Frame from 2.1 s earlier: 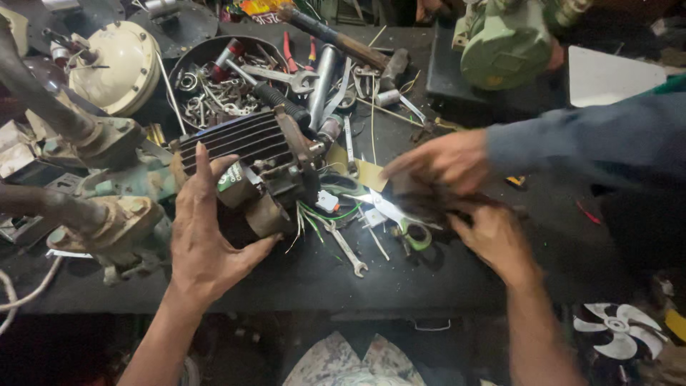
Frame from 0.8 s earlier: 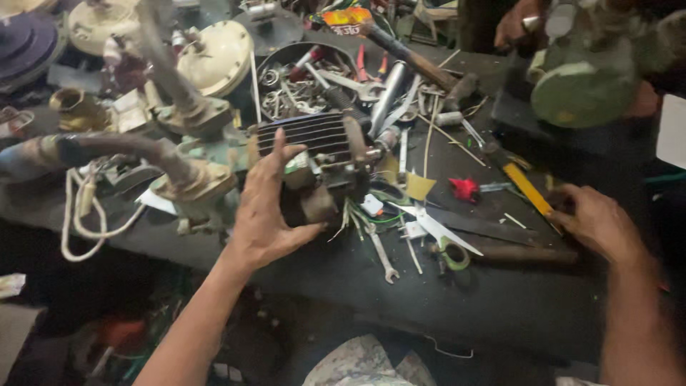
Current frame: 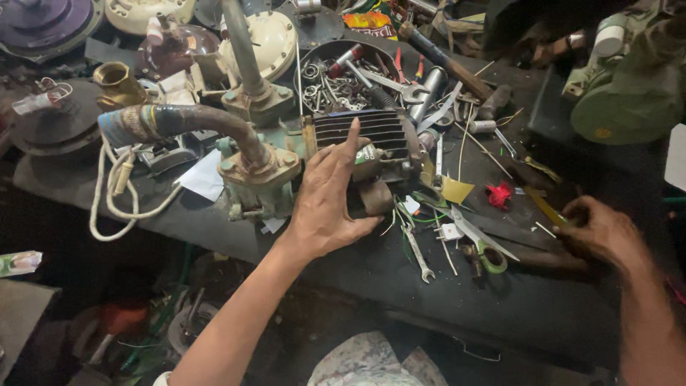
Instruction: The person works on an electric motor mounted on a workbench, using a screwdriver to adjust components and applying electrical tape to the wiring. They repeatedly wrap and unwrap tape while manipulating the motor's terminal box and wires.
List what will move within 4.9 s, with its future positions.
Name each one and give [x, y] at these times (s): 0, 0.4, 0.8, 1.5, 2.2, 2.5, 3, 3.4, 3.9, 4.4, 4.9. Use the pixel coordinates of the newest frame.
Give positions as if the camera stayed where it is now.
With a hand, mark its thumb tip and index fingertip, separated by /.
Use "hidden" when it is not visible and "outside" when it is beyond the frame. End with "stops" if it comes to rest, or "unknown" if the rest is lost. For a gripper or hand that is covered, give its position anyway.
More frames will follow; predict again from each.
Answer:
green-handled screwdriver: [573, 219] [556, 186] [397, 195] [381, 184] [390, 169] [390, 170] hidden hidden hidden hidden hidden
left hand: [376, 220]/[354, 117] [379, 219]/[356, 120] [377, 220]/[353, 120] [377, 221]/[350, 120] [373, 219]/[349, 127] [376, 222]/[351, 130] [377, 223]/[354, 128] [377, 222]/[356, 124] [377, 226]/[359, 125] [376, 221]/[375, 129] [373, 225]/[382, 134]
right hand: [558, 230]/[575, 210] [553, 200]/[563, 186] [416, 219]/[415, 206] [405, 209]/[389, 185] [401, 201]/[410, 191] [402, 195]/[408, 191] [403, 201]/[412, 186] [408, 212]/[401, 186] [411, 207]/[399, 179] [417, 212]/[402, 190] [407, 217]/[394, 194]

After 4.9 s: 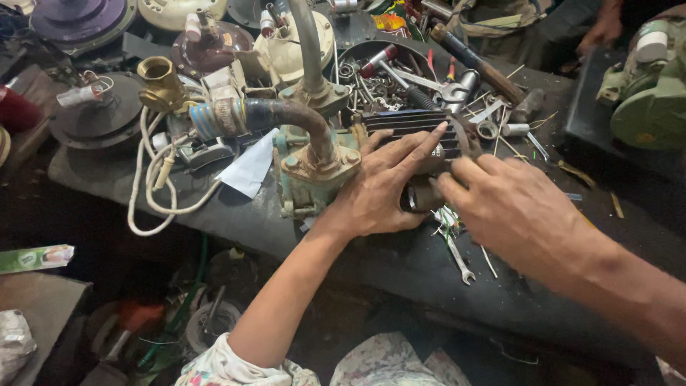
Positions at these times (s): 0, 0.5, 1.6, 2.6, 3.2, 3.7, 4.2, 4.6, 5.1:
metal capacitor holder with green sticker: [428, 178] [429, 175] [437, 179] [442, 245] [463, 331] [466, 354] [468, 362] [469, 364] [450, 312]
green-handled screwdriver: hidden hidden [467, 166] [476, 249] [500, 335] [522, 359] [525, 367] [518, 359] [492, 287]
left hand: [423, 214]/[444, 123] [428, 208]/[445, 120] [433, 216]/[453, 120] [454, 283]/[436, 192] [484, 373]/[462, 283] [477, 379]/[468, 297] outside/[470, 304] outside/[471, 312] [458, 318]/[458, 268]
right hand: [463, 206]/[450, 183] [466, 199]/[456, 178] [450, 179]/[456, 162] [467, 255]/[455, 237] [479, 340]/[487, 317] [483, 358]/[504, 341] [487, 369]/[500, 348] [485, 360]/[497, 346] [462, 307]/[465, 297]

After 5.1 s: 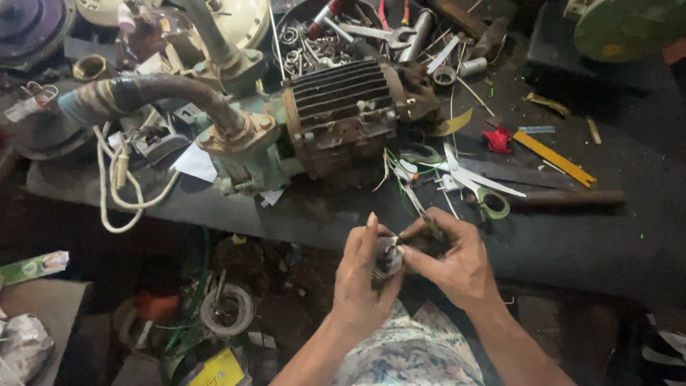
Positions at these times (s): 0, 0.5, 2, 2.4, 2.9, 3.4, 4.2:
metal capacitor holder with green sticker: [386, 258] [359, 247] [390, 234] [359, 204] [348, 204] [349, 209] [348, 197]
green-handled screwdriver: [431, 225] [413, 214] [444, 209] [410, 178] [403, 190] [409, 209] [384, 182]
left hand: [399, 262]/[372, 213] [375, 252]/[347, 197] [412, 248]/[346, 192] [386, 206]/[316, 175] [366, 200]/[309, 175] [360, 207]/[316, 182] [358, 206]/[319, 180]
right hand: [402, 250]/[406, 239] [381, 243]/[382, 230] [413, 219]/[418, 203] [380, 193]/[382, 188] [375, 197]/[376, 194] [378, 226]/[379, 202] [406, 201]/[389, 177]

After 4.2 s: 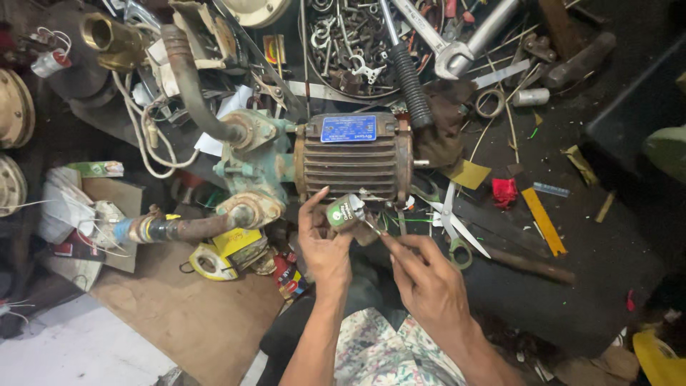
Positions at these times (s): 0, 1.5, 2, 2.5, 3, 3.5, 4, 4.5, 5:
metal capacitor holder with green sticker: [349, 217] [356, 212] [346, 191] [351, 198] [351, 201] [351, 206] [348, 209] [353, 253] [351, 229]
green-handled screwdriver: [382, 235] [376, 242] [367, 219] [366, 224] [367, 223] [366, 233] [369, 264] [374, 285] [371, 283]
left hand: [357, 227]/[326, 190] [343, 216]/[324, 174] [332, 202]/[337, 150] [342, 217]/[348, 161] [336, 217]/[339, 178] [338, 217]/[345, 190] [342, 222]/[341, 203] [348, 264]/[347, 234] [341, 236]/[338, 224]
right hand: [394, 261]/[387, 237] [376, 266]/[368, 236] [357, 243]/[357, 211] [364, 243]/[366, 213] [368, 239]/[371, 219] [367, 247]/[370, 228] [369, 276]/[374, 263] [375, 294]/[381, 284] [373, 296]/[378, 284]

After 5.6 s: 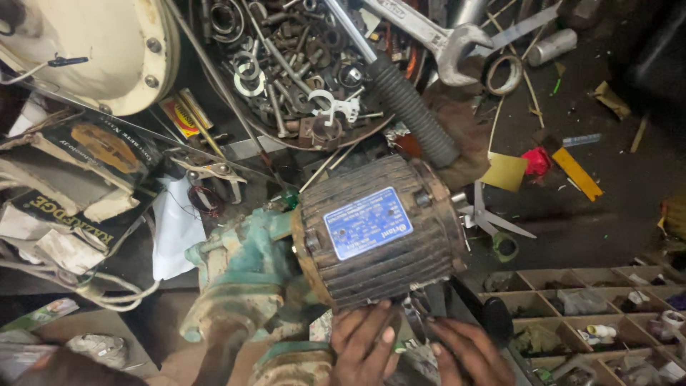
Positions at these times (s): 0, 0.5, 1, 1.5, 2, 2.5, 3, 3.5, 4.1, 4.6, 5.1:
green-handled screwdriver: [431, 328] [438, 338] [435, 336] [433, 332] [433, 332] [437, 332] [436, 322] [449, 352] [441, 340] stops
left hand: [398, 341]/[388, 329] [394, 333]/[388, 324] [405, 335]/[382, 337] [401, 346]/[385, 335] [403, 354]/[397, 344] [417, 356]/[397, 327] [405, 330]/[389, 312] [405, 339]/[371, 302] [412, 340]/[375, 281] [413, 345]/[387, 292] [411, 334]/[386, 284]
right hand: [439, 345]/[436, 325] [431, 341]/[430, 320] [433, 338]/[428, 315] [431, 336]/[431, 317] [434, 338]/[433, 320] [439, 338]/[438, 321] [431, 330]/[434, 305] [445, 356]/[449, 321] [448, 367]/[454, 334] [447, 369]/[449, 345] [445, 366]/[445, 344]

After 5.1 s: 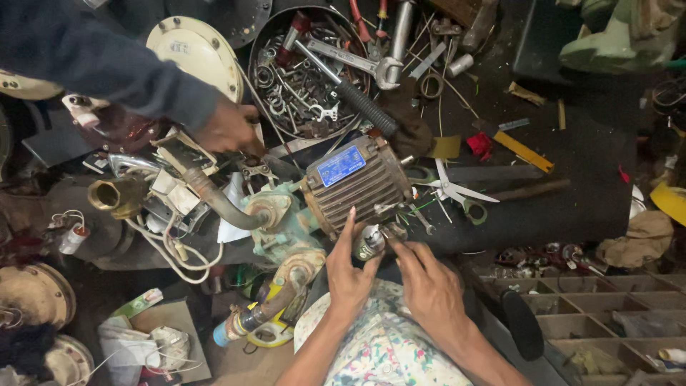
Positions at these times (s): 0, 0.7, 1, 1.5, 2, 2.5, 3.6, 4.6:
metal capacitor holder with green sticker: [370, 242] [374, 236] [377, 234] [372, 229] [383, 223] stops
green-handled screwdriver: [390, 241] [393, 235] [396, 231] [392, 225] [393, 225] [393, 232] [395, 231] [397, 237]
left hand: [379, 251]/[350, 207] [381, 247]/[349, 208] [383, 244]/[350, 208] [382, 244]/[343, 201] [385, 239]/[366, 195] [380, 243]/[368, 199] [378, 241]/[369, 188] [376, 242]/[373, 183]
right hand: [401, 262]/[395, 243] [404, 254]/[397, 234] [408, 253]/[399, 229] [408, 255]/[400, 225] [406, 251]/[400, 228] [400, 251]/[397, 233] [403, 241]/[398, 227] [400, 243]/[393, 234]

